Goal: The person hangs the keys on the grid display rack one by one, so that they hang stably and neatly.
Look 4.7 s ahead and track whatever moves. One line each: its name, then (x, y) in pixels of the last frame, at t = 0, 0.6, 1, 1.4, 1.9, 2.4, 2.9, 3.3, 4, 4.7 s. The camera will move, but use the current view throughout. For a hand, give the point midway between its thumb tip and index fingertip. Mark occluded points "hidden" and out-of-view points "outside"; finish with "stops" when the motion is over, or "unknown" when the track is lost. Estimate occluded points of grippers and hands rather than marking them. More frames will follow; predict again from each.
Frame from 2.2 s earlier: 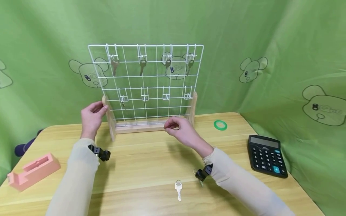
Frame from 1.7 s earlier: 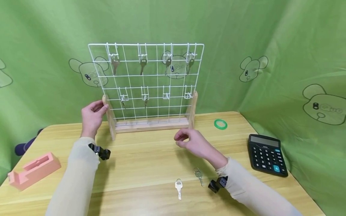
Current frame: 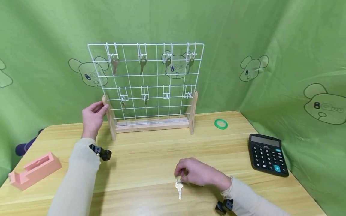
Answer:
silver key with ring: (179, 187) (179, 187) (179, 188) (177, 188) (174, 178) (174, 171) (175, 164) (174, 157) (173, 147) (171, 136)
right hand: (187, 177) (187, 177) (188, 177) (187, 177) (183, 170) (182, 165) (184, 156) (183, 150) (182, 140) (180, 130)

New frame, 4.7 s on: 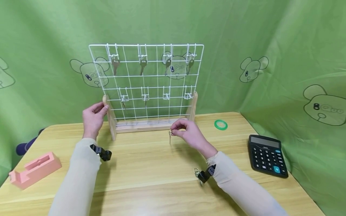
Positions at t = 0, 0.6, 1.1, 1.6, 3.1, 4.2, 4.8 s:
silver key with ring: (170, 137) (168, 125) (169, 116) (169, 110) (167, 100) stops
right hand: (180, 130) (178, 118) (179, 109) (180, 104) (181, 105) (192, 129) (198, 142)

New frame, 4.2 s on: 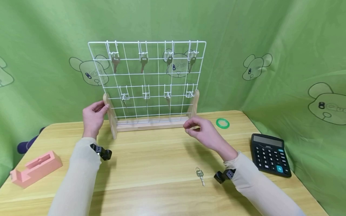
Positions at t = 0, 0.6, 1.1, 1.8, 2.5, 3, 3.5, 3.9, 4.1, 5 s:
silver key with ring: (201, 175) (201, 175) (201, 175) (201, 175) (202, 175) (197, 167) (195, 158) (195, 154) (195, 150) (194, 135)
right hand: (193, 128) (199, 141) (205, 155) (205, 166) (207, 167) (205, 160) (205, 152) (204, 148) (205, 144) (204, 129)

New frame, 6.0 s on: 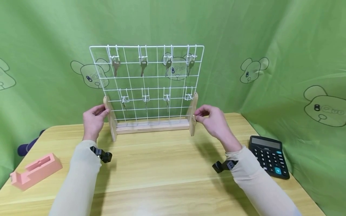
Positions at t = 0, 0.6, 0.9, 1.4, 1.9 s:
silver key with ring: (194, 121) (193, 112) (193, 108) (193, 105) (193, 104)
right hand: (203, 116) (203, 107) (203, 103) (203, 99) (203, 99)

